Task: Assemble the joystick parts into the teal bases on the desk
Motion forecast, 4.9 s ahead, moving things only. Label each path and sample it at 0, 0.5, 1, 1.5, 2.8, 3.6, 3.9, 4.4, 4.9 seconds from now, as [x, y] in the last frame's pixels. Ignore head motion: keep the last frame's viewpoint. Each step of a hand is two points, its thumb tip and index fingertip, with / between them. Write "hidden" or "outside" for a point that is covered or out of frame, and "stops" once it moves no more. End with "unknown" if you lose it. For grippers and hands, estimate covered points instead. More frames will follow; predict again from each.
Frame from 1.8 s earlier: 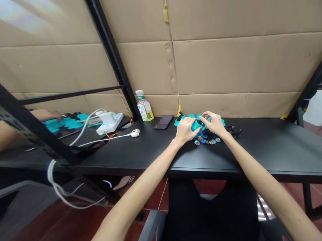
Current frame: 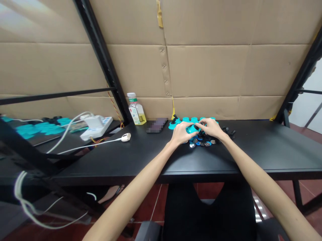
left hand: [198, 132]/[195, 124] [198, 134]/[196, 127] [198, 132]/[195, 126] [199, 131]/[195, 124] [198, 132]/[195, 125] [199, 132]/[195, 125] [198, 132]/[195, 125] [197, 126]/[193, 117] [199, 130]/[198, 126]
right hand: [196, 124]/[198, 127] [198, 127]/[196, 125] [199, 126]/[196, 124] [199, 124]/[197, 124] [219, 133]/[221, 133] [223, 141]/[224, 137] [222, 141]/[223, 137] [200, 131]/[203, 128] [202, 126]/[205, 133]

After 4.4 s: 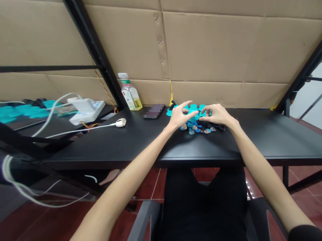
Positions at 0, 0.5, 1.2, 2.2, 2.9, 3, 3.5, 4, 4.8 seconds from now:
teal plastic base: [194, 112] [196, 118] [197, 120] [181, 107] [170, 119] stops
teal plastic base: [170, 112] [170, 112] [170, 112] [170, 112] [170, 112] [170, 112] [172, 112] [191, 107] [201, 109]
black joystick part: [171, 108] [171, 108] [171, 108] hidden [166, 107] [167, 106] [169, 106] [186, 99] [198, 104]
left hand: [197, 112]/[193, 102] [199, 116]/[198, 113] [200, 121]/[198, 123] [180, 109]/[177, 110] [172, 110]/[171, 106] [173, 110]/[172, 105] [174, 109]/[173, 106] [189, 103]/[186, 100] [203, 112]/[201, 104]
right hand: [200, 118]/[203, 115] [202, 113]/[205, 120] [203, 119]/[209, 121] [206, 112]/[203, 110] [205, 114]/[203, 116] [205, 114]/[204, 116] [206, 112]/[205, 116] [201, 109]/[202, 107] [198, 114]/[201, 108]

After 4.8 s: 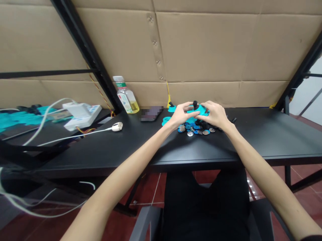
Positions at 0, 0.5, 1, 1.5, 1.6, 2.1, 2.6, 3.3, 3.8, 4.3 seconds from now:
teal plastic base: [197, 111] [195, 112] [191, 113] [191, 115] stops
black joystick part: [195, 104] [200, 108] [198, 111] stops
left hand: [201, 113]/[199, 105] [202, 115]/[199, 103] [200, 117]/[199, 109] [200, 119]/[198, 110] [200, 119]/[198, 111] [199, 116]/[196, 111] [201, 119]/[198, 110] [201, 121]/[199, 111] [201, 119]/[198, 112] [200, 118]/[197, 112]
right hand: [196, 115]/[199, 109] [199, 107]/[206, 113] [198, 108]/[205, 115] [200, 114]/[197, 112] [200, 113]/[196, 112] [201, 114]/[197, 115] [199, 111]/[199, 114] [199, 110]/[203, 114] [201, 113]/[196, 113] [199, 111]/[199, 114]

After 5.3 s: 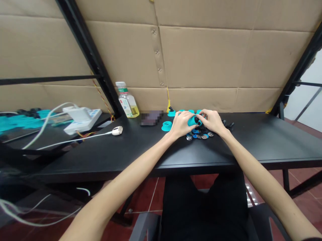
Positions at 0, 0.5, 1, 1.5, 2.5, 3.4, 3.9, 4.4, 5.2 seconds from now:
teal plastic base: [193, 121] [191, 120] [192, 121] [192, 124] [187, 125] [192, 120] [193, 117] [193, 116] [191, 115]
black joystick part: [197, 120] [197, 117] [197, 118] [197, 120] [191, 121] [196, 117] [197, 114] [197, 113] [194, 111]
left hand: [198, 125]/[196, 116] [199, 122]/[194, 118] [199, 124]/[195, 118] [198, 125]/[196, 120] [193, 126]/[190, 119] [197, 122]/[194, 116] [198, 120]/[198, 113] [199, 118]/[197, 112] [195, 117]/[194, 111]
right hand: [197, 115]/[198, 117] [201, 117]/[196, 117] [198, 115]/[199, 120] [199, 118]/[198, 122] [193, 119]/[192, 122] [195, 115]/[202, 121] [199, 114]/[199, 116] [198, 110]/[200, 116] [194, 110]/[192, 110]

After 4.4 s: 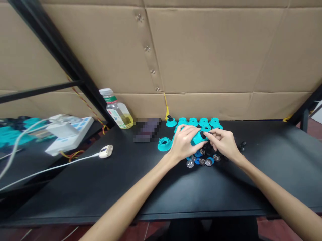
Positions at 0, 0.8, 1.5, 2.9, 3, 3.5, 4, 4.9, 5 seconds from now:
teal plastic base: [198, 138] [195, 136] [195, 135] [194, 141] [196, 140] [193, 138] [191, 136] stops
left hand: [205, 140]/[203, 131] [200, 139]/[199, 130] [199, 136]/[200, 128] [201, 143]/[199, 133] [201, 143]/[200, 133] [201, 142]/[197, 132] [199, 139]/[194, 130] stops
right hand: [205, 133]/[206, 138] [199, 132]/[197, 130] [201, 134]/[198, 134] [201, 133]/[200, 129] [198, 132]/[199, 128] [208, 131]/[214, 136] [220, 134]/[219, 135] [239, 155]/[234, 151] [240, 155]/[235, 152]

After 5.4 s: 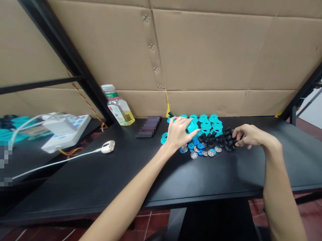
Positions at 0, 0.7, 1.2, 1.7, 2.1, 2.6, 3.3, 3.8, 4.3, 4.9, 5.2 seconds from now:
teal plastic base: [192, 127] [193, 132] [197, 136] [196, 139] [195, 138] [195, 137] [196, 136] [191, 124] [169, 123] [170, 128] [170, 128]
left hand: [199, 129]/[195, 121] [196, 121]/[192, 134] [205, 138]/[201, 136] [198, 141]/[198, 142] [201, 141]/[196, 139] [202, 140]/[196, 138] [203, 136]/[198, 136] [197, 122]/[193, 122] [174, 123]/[168, 120] [172, 139]/[168, 119] [172, 132]/[168, 117]
right hand: [239, 145]/[234, 140] [196, 134]/[201, 134] [201, 131]/[207, 138] [200, 133]/[206, 140] [199, 133]/[205, 140] [199, 132]/[206, 139] [199, 131]/[207, 138] [200, 126]/[197, 120] [201, 126]/[199, 123] [201, 126]/[200, 129] [201, 127]/[201, 131]

